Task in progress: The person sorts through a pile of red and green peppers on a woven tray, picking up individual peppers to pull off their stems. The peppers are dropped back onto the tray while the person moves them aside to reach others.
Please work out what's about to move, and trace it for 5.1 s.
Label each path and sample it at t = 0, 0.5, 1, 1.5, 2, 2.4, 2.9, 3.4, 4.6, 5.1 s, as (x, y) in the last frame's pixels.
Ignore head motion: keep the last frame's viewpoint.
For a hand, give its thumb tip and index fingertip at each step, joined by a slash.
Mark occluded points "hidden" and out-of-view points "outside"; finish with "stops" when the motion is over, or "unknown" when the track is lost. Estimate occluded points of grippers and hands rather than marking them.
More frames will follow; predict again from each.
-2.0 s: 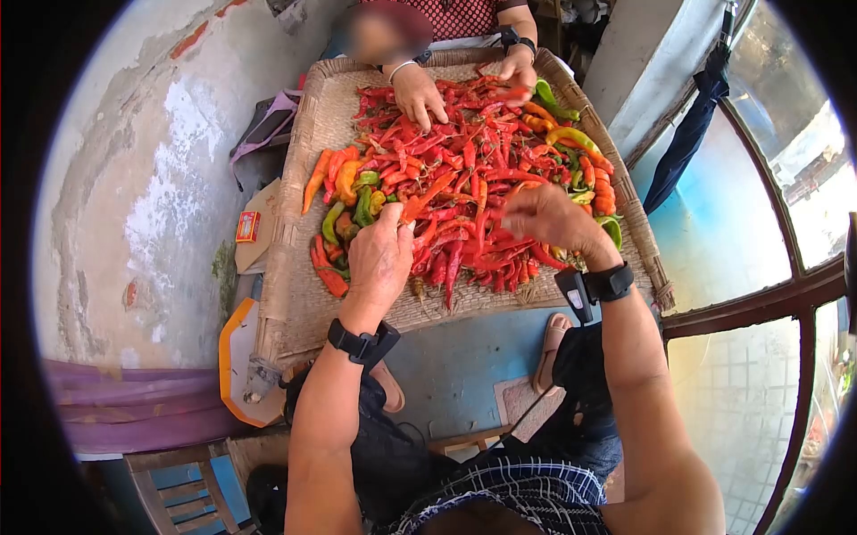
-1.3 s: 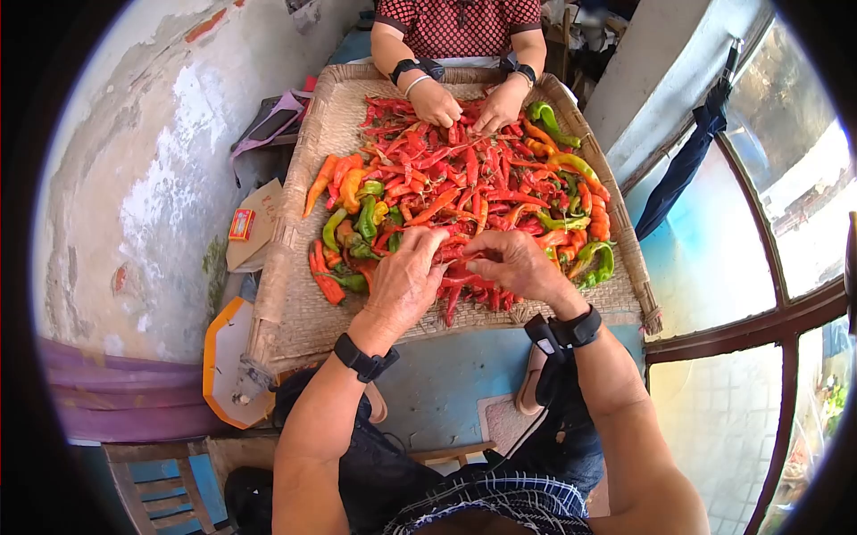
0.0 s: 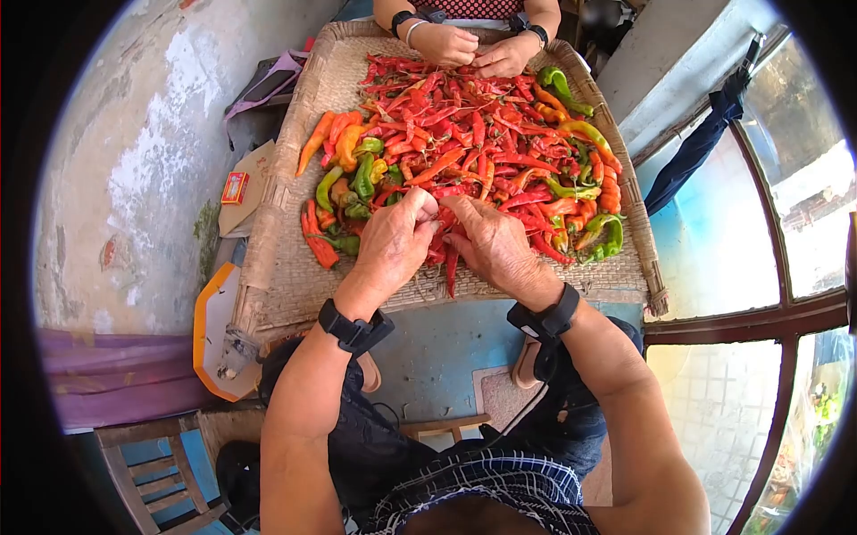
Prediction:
slender red pepper: (443, 218) (504, 129) hidden hidden hidden hidden hidden hidden hidden hidden
small red pepper: hidden hidden hidden hidden hidden (446, 221) (448, 214) (451, 201) (443, 196) hidden
left hand: (430, 222)/(428, 210) (428, 240)/(422, 205) (424, 242)/(419, 214) (451, 248)/(439, 221) (441, 242)/(448, 221) (429, 223)/(430, 212) (430, 224)/(438, 197) (436, 238)/(435, 207) (456, 207)/(450, 206) (434, 190)/(425, 167)
right hand: (450, 239)/(453, 210) (519, 155)/(525, 132) (488, 227)/(490, 221) (513, 216)/(508, 216) (467, 227)/(472, 205) (440, 258)/(457, 243) (449, 232)/(459, 227) (481, 205)/(475, 210) (447, 234)/(455, 231) (530, 140)/(528, 132)

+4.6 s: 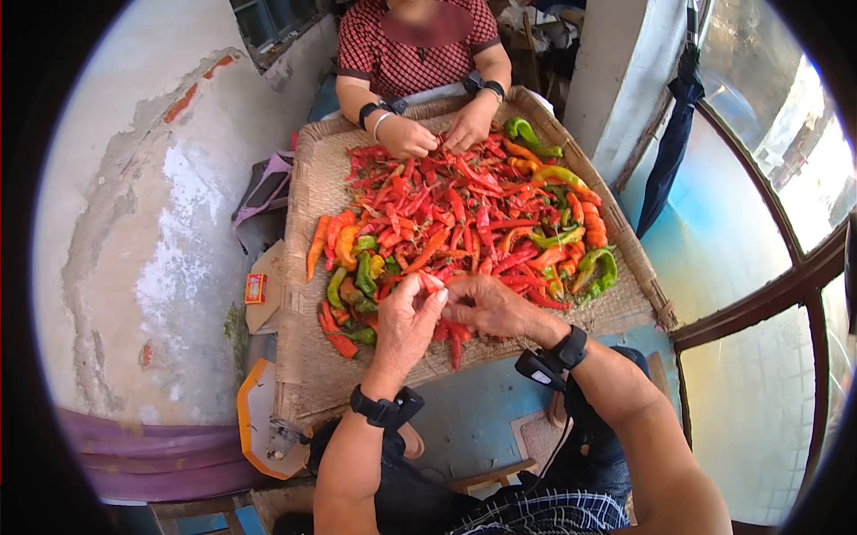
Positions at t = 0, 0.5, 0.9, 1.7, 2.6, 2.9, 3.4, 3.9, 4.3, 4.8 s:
tapered red pepper: hidden hidden hidden hidden hidden hidden hidden hidden (421, 277) (444, 273)
left hand: (444, 289)/(439, 289) (425, 275)/(414, 256) (437, 281)/(427, 274) (417, 295)/(414, 275) (405, 275)/(405, 273) (410, 281)/(411, 279) (394, 321)/(399, 314) (420, 325)/(428, 309) (412, 299)/(406, 297) (443, 298)/(435, 271)
right hand: (442, 314)/(450, 309) (495, 212)/(495, 202) (456, 281)/(454, 276) (481, 215)/(480, 206) (483, 258)/(483, 263) (486, 224)/(495, 198) (465, 253)/(468, 259) (486, 291)/(483, 271) (498, 283)/(486, 261) (448, 302)/(451, 298)

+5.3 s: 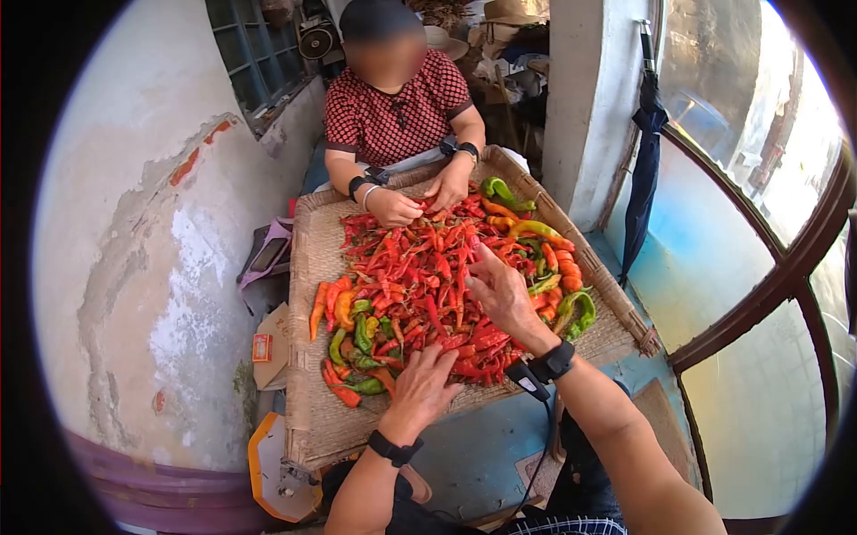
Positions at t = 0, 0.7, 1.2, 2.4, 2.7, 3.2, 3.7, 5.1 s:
left hand: (455, 382)/(451, 350) (442, 374)/(439, 363) (429, 371)/(422, 371) (435, 356)/(430, 333) (441, 354)/(439, 335) (413, 338)/(406, 327) (403, 349)/(396, 335) (403, 332)/(402, 321)
right hand: (467, 281)/(469, 269) (473, 347)/(469, 336) (504, 289)/(495, 269) (463, 338)/(437, 310) (453, 342)/(446, 330) (460, 244)/(467, 231) (383, 306)/(364, 276) (448, 290)/(456, 249)

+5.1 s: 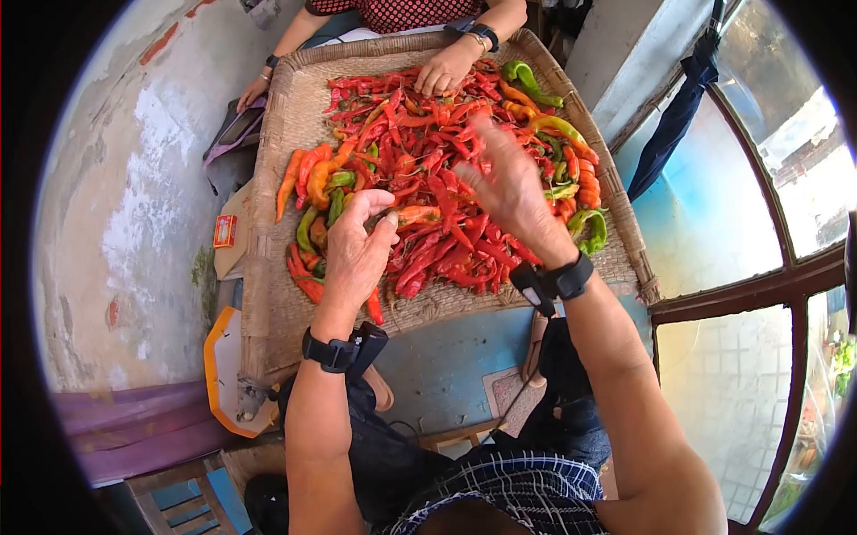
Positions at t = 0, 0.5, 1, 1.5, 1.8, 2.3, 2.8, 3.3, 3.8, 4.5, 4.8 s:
orange pepper with green patch: (416, 215) (455, 153) hidden hidden hidden hidden hidden hidden hidden hidden hidden
plump red pepper: hidden hidden hidden (427, 201) (396, 193) (418, 198) hidden hidden hidden hidden hidden
long red pepper: hidden hidden hidden hidden hidden hidden hidden hidden (436, 220) (465, 125) (462, 123)
left hand: (392, 213)/(391, 199) (424, 245)/(422, 221) (427, 245)/(427, 235) (447, 244)/(429, 232) (407, 214)/(401, 214) (422, 221)/(412, 212) (416, 236)/(410, 224) (410, 236)/(412, 212) (415, 237)/(411, 220) (425, 254)/(420, 242) (422, 231)/(414, 228)
right hand: (456, 167)/(477, 120) (456, 174)/(461, 182) (445, 221)/(460, 209) (429, 221)/(441, 215) (439, 238)/(441, 234) (426, 202)/(424, 198) (471, 155)/(473, 148) (453, 209)/(457, 197) (446, 223)/(460, 210) (497, 131)/(520, 99) (479, 208)/(483, 198)

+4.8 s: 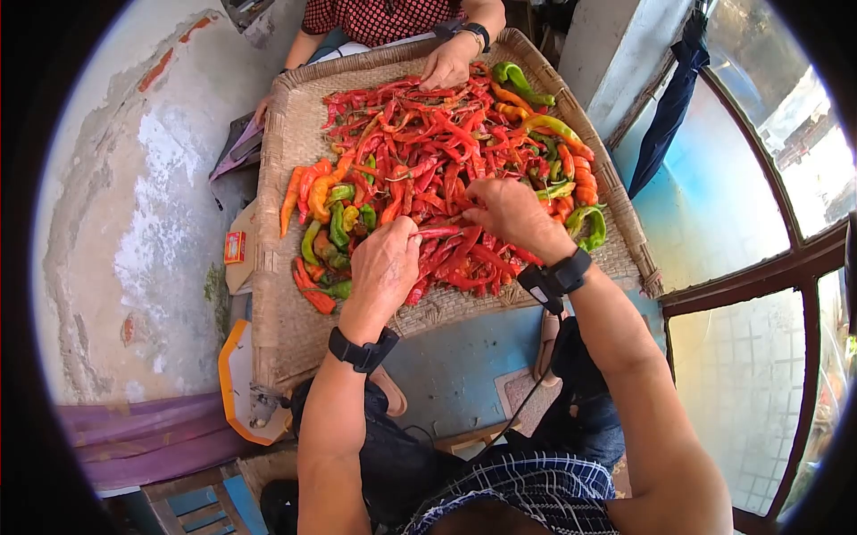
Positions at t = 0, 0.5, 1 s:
left hand: (418, 238)/(411, 236) (399, 239)/(392, 239) (409, 253)/(399, 254)
right hand: (474, 212)/(479, 202) (466, 196)/(472, 196) (468, 185)/(467, 161)

